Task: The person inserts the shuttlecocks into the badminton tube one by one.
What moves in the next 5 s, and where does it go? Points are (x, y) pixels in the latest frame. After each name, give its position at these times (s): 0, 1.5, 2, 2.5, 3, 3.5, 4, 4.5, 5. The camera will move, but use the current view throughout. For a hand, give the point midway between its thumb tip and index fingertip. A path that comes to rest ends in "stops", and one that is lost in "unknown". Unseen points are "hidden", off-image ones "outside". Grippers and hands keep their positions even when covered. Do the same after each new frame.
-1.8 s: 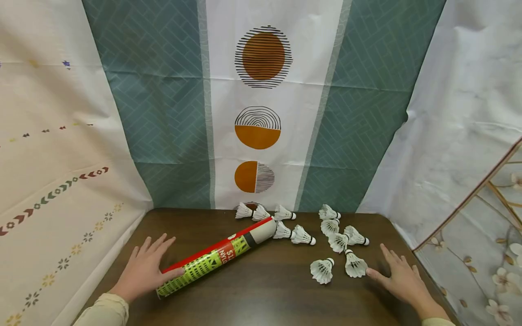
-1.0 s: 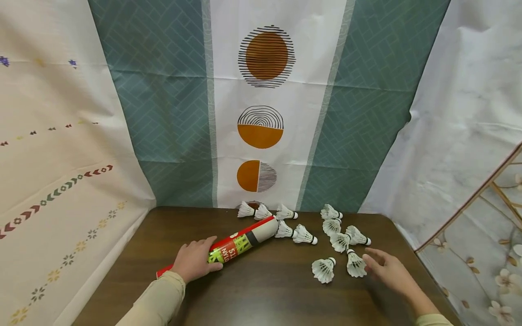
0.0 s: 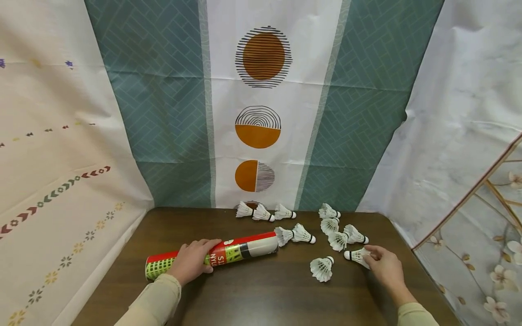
red and green shuttlecock tube: (213, 256) (224, 248) (233, 247) (236, 248) (235, 248) stops
white shuttlecock: (358, 257) (328, 245) (308, 245) hidden hidden hidden hidden hidden hidden
left hand: (213, 257) (218, 251) (227, 250) (229, 251) stops
right hand: (364, 253) (335, 239) (313, 240) (305, 239) (303, 240) (301, 241) (297, 242) (292, 244) (298, 241)

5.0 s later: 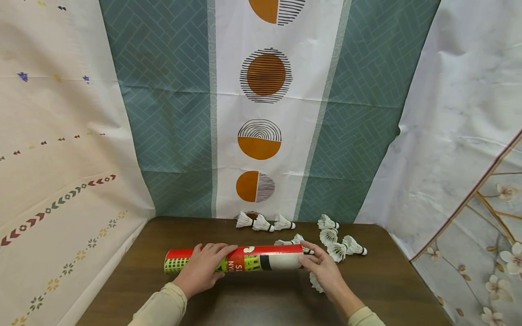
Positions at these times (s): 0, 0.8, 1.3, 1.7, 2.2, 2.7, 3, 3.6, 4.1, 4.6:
red and green shuttlecock tube: (234, 259) (226, 263) (226, 264) (225, 266) (227, 266) (228, 266) stops
white shuttlecock: (315, 283) (330, 282) (339, 273) (332, 269) (314, 261) (304, 262) (304, 263) (302, 264) hidden hidden
left hand: (228, 262) (220, 265) (220, 268) (220, 269) (221, 269) (222, 269) (223, 270) stops
right hand: (298, 249) (322, 271) (334, 272) (337, 262) (319, 253) (305, 252) (303, 254) (300, 256) stops

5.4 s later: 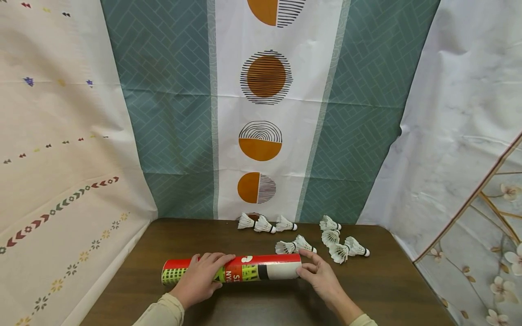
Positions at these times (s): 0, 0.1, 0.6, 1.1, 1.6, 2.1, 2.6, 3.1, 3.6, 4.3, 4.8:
white shuttlecock: (338, 253) (338, 253) (338, 253) (338, 253) (338, 253) (344, 252) (343, 256) (336, 259) (319, 257) (307, 263) (303, 265)
right hand: (295, 260) (295, 261) (296, 261) (297, 260) (323, 247) (347, 249) (347, 252) (344, 252) (328, 249) (311, 253) (303, 256)

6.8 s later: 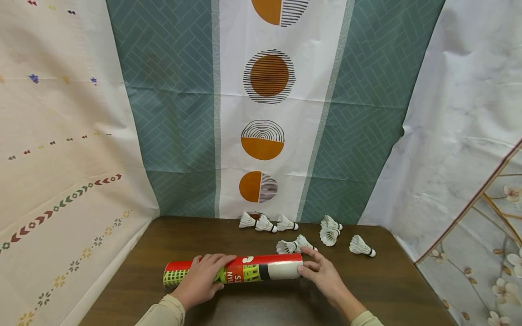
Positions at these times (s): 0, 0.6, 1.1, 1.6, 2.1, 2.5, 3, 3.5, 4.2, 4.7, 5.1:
white shuttlecock: (361, 245) (361, 245) (361, 245) (361, 245) (361, 245) (361, 243) (357, 243) (359, 251) (323, 253) (307, 262) (304, 263)
right hand: (297, 259) (295, 259) (302, 257) (337, 240) (358, 239) (360, 244) (362, 242) (363, 247) (330, 247) (308, 257) (303, 260)

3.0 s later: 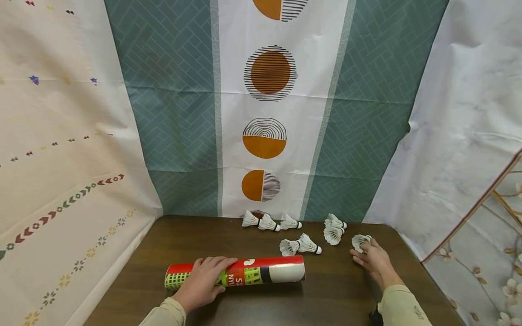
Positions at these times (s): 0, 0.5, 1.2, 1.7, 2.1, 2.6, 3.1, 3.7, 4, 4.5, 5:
white shuttlecock: (361, 243) (364, 250) (326, 253) (309, 262) (307, 263) hidden hidden hidden hidden hidden hidden
right hand: (367, 241) (368, 246) (334, 246) (312, 256) (306, 259) (302, 260) (299, 258) (299, 257) (299, 257) (299, 259) (316, 251)

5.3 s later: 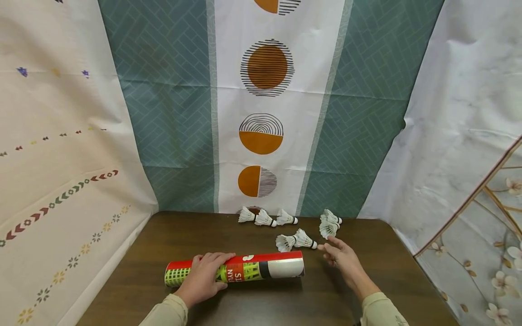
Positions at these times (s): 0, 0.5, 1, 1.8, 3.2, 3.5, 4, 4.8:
right hand: (324, 241) (313, 230) (303, 233) (318, 236) (297, 250) (296, 250) (306, 244) (333, 226)

